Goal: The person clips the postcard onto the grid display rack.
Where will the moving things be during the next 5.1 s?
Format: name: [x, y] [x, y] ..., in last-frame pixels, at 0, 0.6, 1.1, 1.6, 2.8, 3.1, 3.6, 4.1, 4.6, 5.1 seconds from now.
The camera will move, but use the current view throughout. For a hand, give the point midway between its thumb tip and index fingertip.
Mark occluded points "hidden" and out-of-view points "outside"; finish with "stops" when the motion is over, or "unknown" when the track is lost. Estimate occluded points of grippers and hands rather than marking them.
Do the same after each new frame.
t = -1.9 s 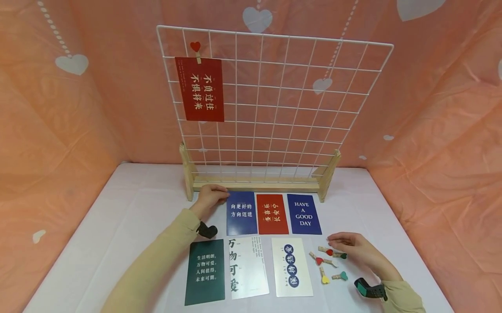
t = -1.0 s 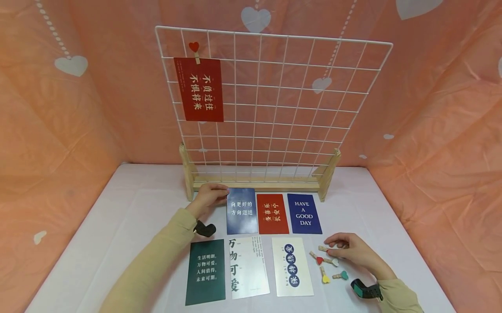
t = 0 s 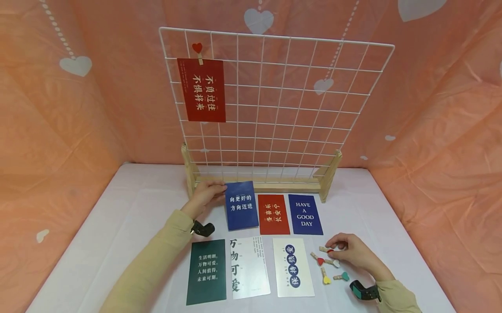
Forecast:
blue postcard with Chinese text: [242, 205] [242, 205] [240, 202] [238, 201] [238, 198] [238, 197] [239, 194] [241, 190] [241, 184] [242, 180]
wooden clip with red heart: [327, 250] [328, 249] [330, 242] [324, 226] [303, 202] [296, 195] [285, 185] [279, 178] [274, 170] [273, 164]
left hand: [222, 186] [223, 186] [221, 183] [219, 182] [219, 177] [219, 176] [220, 173] [222, 168] [222, 163] [223, 158]
right hand: [324, 252] [325, 251] [327, 245] [321, 229] [302, 202] [294, 195] [283, 184] [276, 179] [272, 169] [272, 162]

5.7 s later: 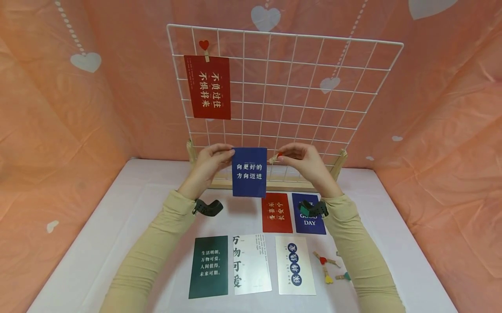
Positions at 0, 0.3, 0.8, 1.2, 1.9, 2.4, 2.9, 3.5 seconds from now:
blue postcard with Chinese text: [249, 172] [250, 168] [254, 163] [255, 158] [257, 146] [255, 136] [255, 125] [254, 119]
wooden clip with red heart: [276, 157] [275, 154] [276, 149] [276, 144] [273, 131] [273, 123] [274, 116] [272, 108]
left hand: [230, 150] [231, 145] [234, 139] [235, 135] [235, 121] [233, 111] [233, 100] [232, 93]
right hand: [276, 156] [275, 153] [276, 147] [276, 142] [275, 128] [275, 121] [275, 113] [274, 104]

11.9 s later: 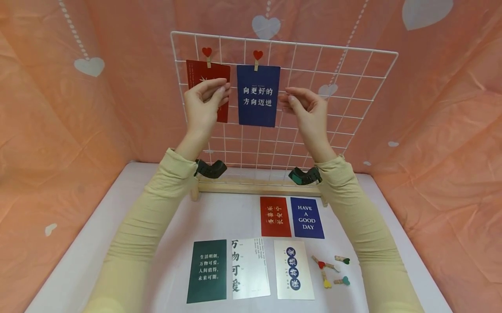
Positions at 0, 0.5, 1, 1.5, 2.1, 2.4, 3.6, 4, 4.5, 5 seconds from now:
left hand: [223, 84] [227, 107] [228, 123] [231, 139] [235, 156] [237, 165] [245, 191] [251, 196] [254, 197] [256, 198]
right hand: [284, 92] [287, 103] [292, 117] [299, 137] [310, 156] [315, 168] [334, 210] [336, 219] [338, 227] [338, 230]

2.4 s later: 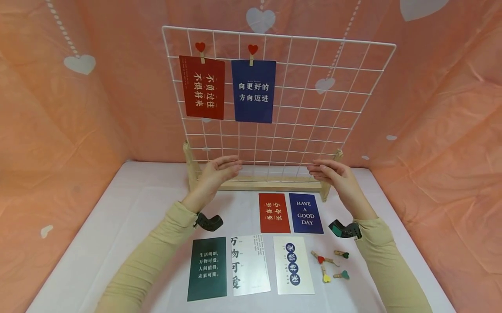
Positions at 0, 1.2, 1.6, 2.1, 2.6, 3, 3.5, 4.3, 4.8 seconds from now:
left hand: [235, 163] [243, 188] [250, 193] [252, 195] [255, 195] [256, 195] stops
right hand: [313, 164] [333, 206] [335, 215] [337, 223] [337, 225] stops

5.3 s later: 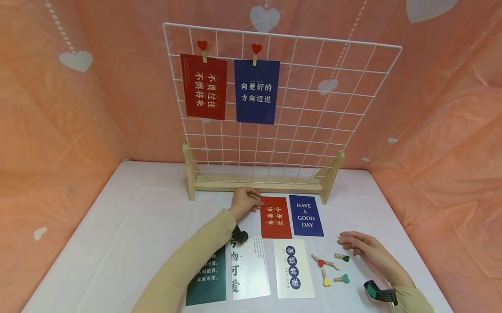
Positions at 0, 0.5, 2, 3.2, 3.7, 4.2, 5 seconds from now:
red postcard with Chinese text: [275, 217] [275, 218] [274, 212] [273, 206] [273, 206] [273, 204] [270, 195]
wooden clip with dark green heart: [342, 256] [342, 256] [342, 257] [342, 254] [342, 251] [342, 250] [340, 235]
left hand: [259, 200] [258, 199] [257, 194] [254, 188] [254, 188] [254, 187] [249, 178]
right hand: [341, 236] [341, 237] [338, 255] [339, 255] [339, 252] [339, 252] [337, 236]

